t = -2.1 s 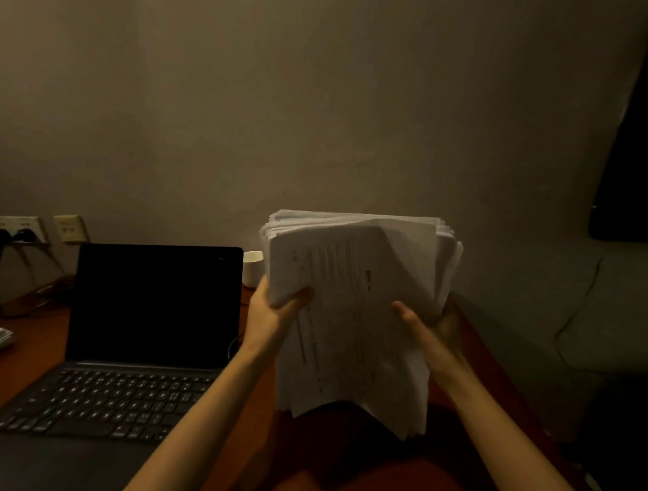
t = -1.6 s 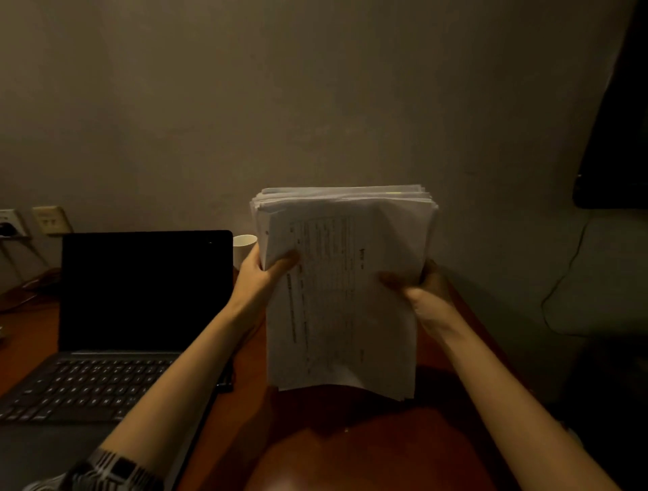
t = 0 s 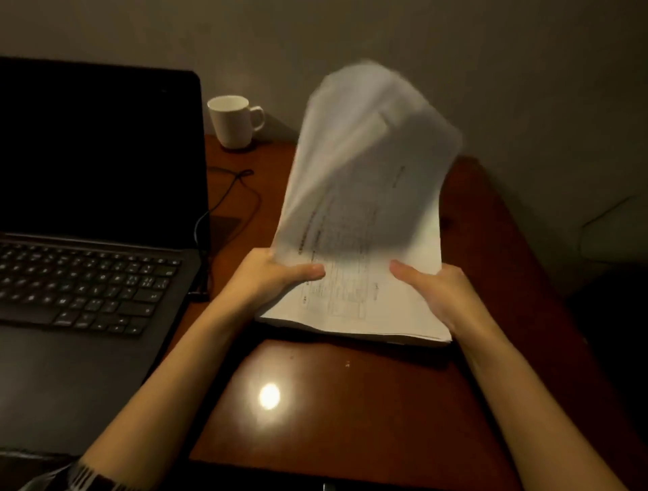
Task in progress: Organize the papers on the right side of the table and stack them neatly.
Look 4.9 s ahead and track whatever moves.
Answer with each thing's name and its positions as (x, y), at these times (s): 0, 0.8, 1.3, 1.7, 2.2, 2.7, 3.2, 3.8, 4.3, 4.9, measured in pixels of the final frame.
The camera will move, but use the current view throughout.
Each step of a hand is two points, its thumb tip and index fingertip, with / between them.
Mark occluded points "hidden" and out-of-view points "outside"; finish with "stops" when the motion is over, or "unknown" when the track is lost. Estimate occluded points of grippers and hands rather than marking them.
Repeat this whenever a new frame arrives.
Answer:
stack of papers with printed table on top: (364, 218) (250, 35) outside outside outside outside outside outside outside outside
left hand: (325, 273)/(316, 257) (154, 81)/(161, 81) outside outside outside outside outside outside outside outside
right hand: (389, 263)/(395, 262) (299, 108)/(318, 104) outside outside outside outside outside outside outside outside

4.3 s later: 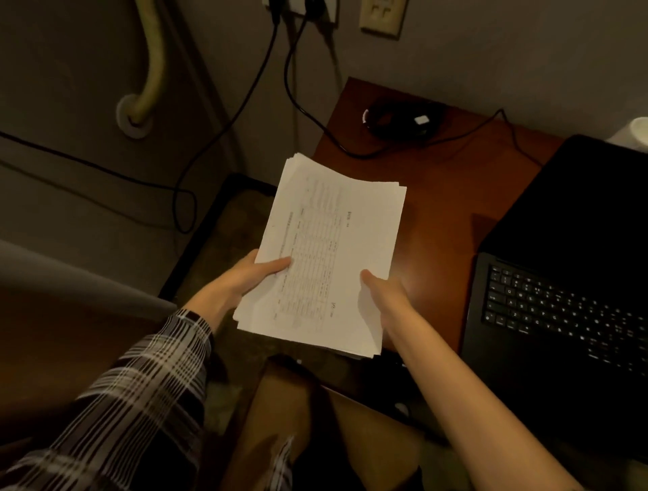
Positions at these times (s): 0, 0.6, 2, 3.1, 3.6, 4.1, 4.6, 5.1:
stack of papers with printed table on top: (326, 255) (328, 271) (383, 209) hidden (381, 198) (381, 200) (356, 232) (333, 274)
stack of papers with printed text on top: hidden (319, 367) (393, 111) hidden (392, 112) (390, 116) hidden hidden
left hand: (293, 265)/(292, 254) (307, 249)/(298, 259) (324, 203)/(299, 178) unknown
right hand: (362, 270)/(366, 276) (349, 280)/(354, 286) (414, 218)/(425, 200) unknown

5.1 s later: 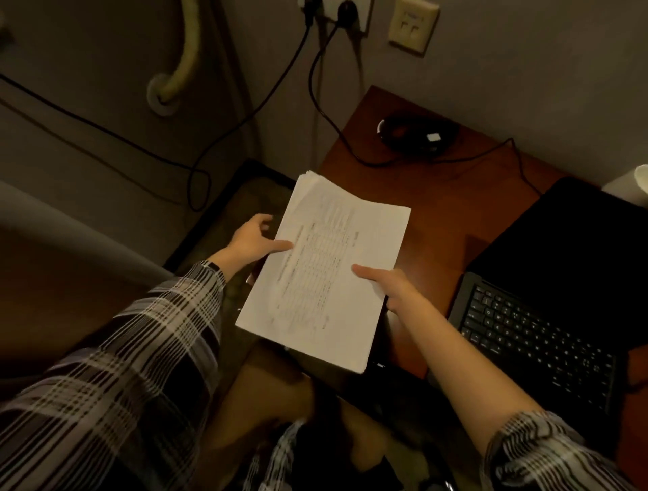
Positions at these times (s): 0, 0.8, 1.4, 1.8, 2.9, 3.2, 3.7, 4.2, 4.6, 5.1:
stack of papers with printed table on top: (326, 271) (327, 267) (322, 252) (322, 252) (317, 249) (319, 250) (321, 249) (323, 243) (322, 244) (324, 238)
left hand: (291, 242)/(270, 217) (269, 288)/(249, 294) (283, 314)/(238, 266) (263, 317)/(261, 252) (261, 280)/(223, 247) (257, 278)/(254, 274) (285, 213)/(262, 185) (297, 176)/(283, 165) (303, 167)/(300, 165) (315, 173)/(303, 166)
right hand: (348, 270)/(356, 266) (359, 283)/(370, 277) (311, 342)/(346, 304) (328, 357)/(359, 319) (340, 319)/(347, 321) (334, 329)/(343, 323) (368, 249)/(399, 245) (349, 234)/(379, 213) (378, 211)/(404, 211) (362, 206)/(409, 188)

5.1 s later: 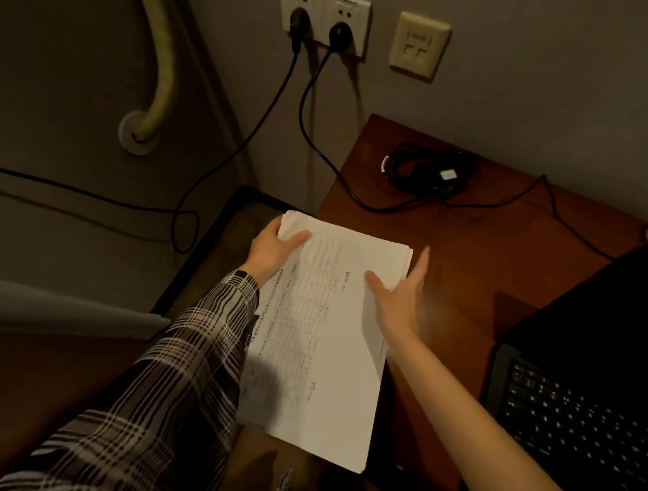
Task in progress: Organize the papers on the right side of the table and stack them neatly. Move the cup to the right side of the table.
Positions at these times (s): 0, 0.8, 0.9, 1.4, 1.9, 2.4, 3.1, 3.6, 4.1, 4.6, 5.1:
stack of papers with printed table on top: (322, 334) (323, 332) (320, 331) (314, 331) (312, 330) (327, 334) (422, 280) stops
left hand: (310, 231)/(296, 219) (326, 232)/(320, 215) (322, 228)/(324, 216) (319, 225)/(325, 203) (305, 220)/(293, 217) (326, 242)/(311, 204) (370, 259)/(370, 229) outside outside (636, 220)/(615, 219) outside/(636, 222)
right hand: (368, 271)/(425, 246) (359, 291)/(403, 266) (360, 291)/(404, 265) (365, 291)/(408, 270) (365, 291)/(408, 270) (366, 289)/(408, 270) (410, 280)/(415, 280) outside outside outside outside

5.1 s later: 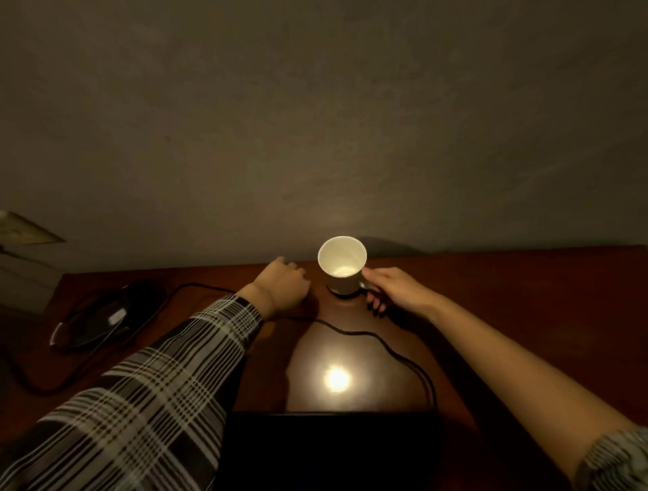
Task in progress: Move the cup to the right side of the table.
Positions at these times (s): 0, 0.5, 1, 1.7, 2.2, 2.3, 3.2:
white ceramic cup: (342, 264) (355, 281) outside hidden outside outside outside
left hand: (300, 285)/(301, 279) (300, 325)/(291, 252) outside/(398, 489) outside outside outside outside/(638, 265)
right hand: (360, 268)/(367, 291) (388, 289)/(389, 325) outside unknown

